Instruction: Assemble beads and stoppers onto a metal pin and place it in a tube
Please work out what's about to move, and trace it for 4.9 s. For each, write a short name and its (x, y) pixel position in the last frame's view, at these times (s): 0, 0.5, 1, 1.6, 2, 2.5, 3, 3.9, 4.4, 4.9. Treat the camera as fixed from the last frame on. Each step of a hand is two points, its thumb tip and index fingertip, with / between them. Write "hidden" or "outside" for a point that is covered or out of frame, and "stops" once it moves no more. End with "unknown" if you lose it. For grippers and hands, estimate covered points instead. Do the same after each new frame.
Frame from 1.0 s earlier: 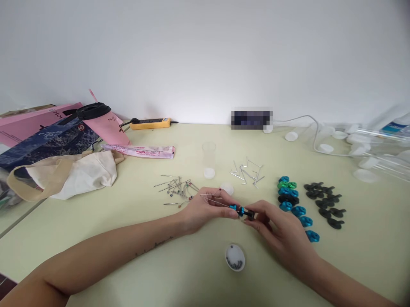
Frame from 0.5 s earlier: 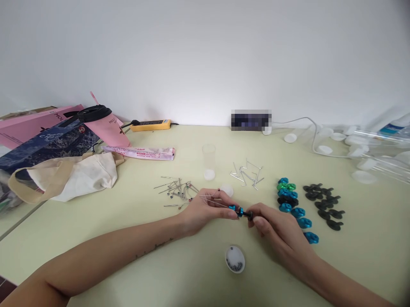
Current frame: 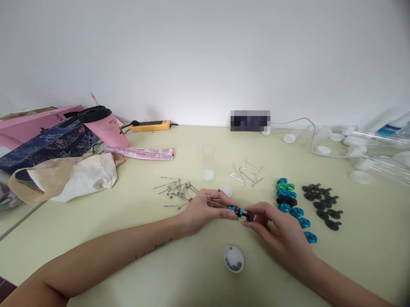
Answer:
left hand: (238, 217)/(236, 209) (238, 217)/(235, 208) (238, 219)/(236, 210) (238, 219)/(235, 209) (239, 214)/(238, 207) (239, 215)/(239, 208) (239, 218)/(240, 209) (244, 214)/(243, 208) (240, 207)/(238, 203) (243, 214)/(242, 207)
right hand: (248, 219)/(246, 215) (246, 218)/(246, 218) (247, 218)/(245, 219) (247, 218)/(245, 216) (248, 214)/(245, 212) (247, 215)/(246, 214) (248, 217)/(247, 213) (269, 201)/(250, 202) (256, 209)/(250, 202) (252, 212)/(249, 210)

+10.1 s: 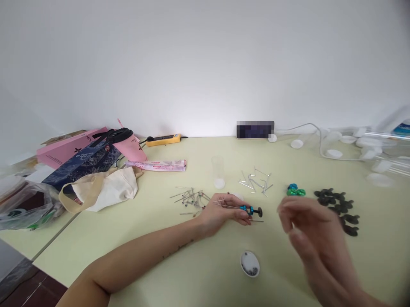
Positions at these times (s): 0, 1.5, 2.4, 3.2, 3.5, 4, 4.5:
left hand: (251, 217)/(249, 209) (252, 224)/(253, 216) (251, 224)/(252, 216) (252, 223)/(251, 216) (252, 224)/(251, 217) (253, 225)/(252, 218) (250, 219)/(249, 214)

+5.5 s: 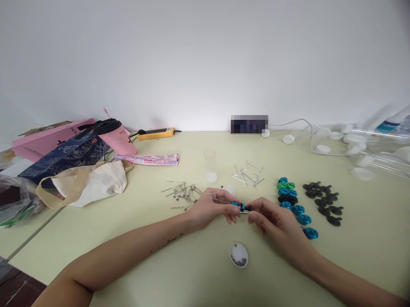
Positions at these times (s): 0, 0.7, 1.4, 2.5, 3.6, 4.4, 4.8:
left hand: (241, 212)/(240, 208) (242, 212)/(241, 207) (238, 204)/(240, 203) (241, 209)/(243, 205) stops
right hand: (249, 212)/(248, 216) (248, 210)/(246, 212) (265, 200)/(246, 199) (260, 202)/(249, 205) (262, 200)/(250, 204) (262, 199)/(248, 204) (264, 199)/(248, 201)

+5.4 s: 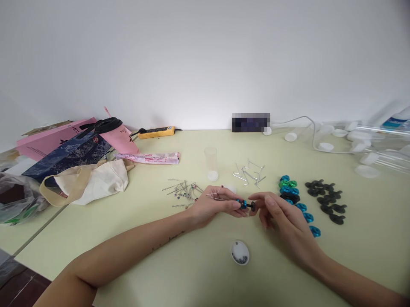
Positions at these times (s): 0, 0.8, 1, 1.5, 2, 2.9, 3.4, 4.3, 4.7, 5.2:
right hand: (265, 197)/(250, 201) (264, 197)/(249, 199) (264, 199)/(249, 200) (253, 203)/(252, 217) (252, 205)/(252, 217) (254, 204)/(256, 227) (250, 209)/(248, 208) (253, 203)/(253, 220) (250, 207)/(248, 211) (253, 203)/(254, 220)

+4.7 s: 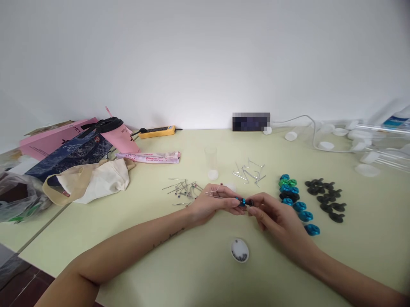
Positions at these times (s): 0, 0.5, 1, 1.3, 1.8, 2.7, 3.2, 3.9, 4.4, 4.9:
right hand: (250, 206)/(247, 210) (253, 201)/(254, 219) (251, 205)/(248, 205) (250, 204)/(247, 200) (253, 201)/(249, 201) (250, 205)/(249, 203) (260, 199)/(249, 196) (251, 204)/(247, 207) (260, 197)/(249, 199) (261, 196)/(249, 204)

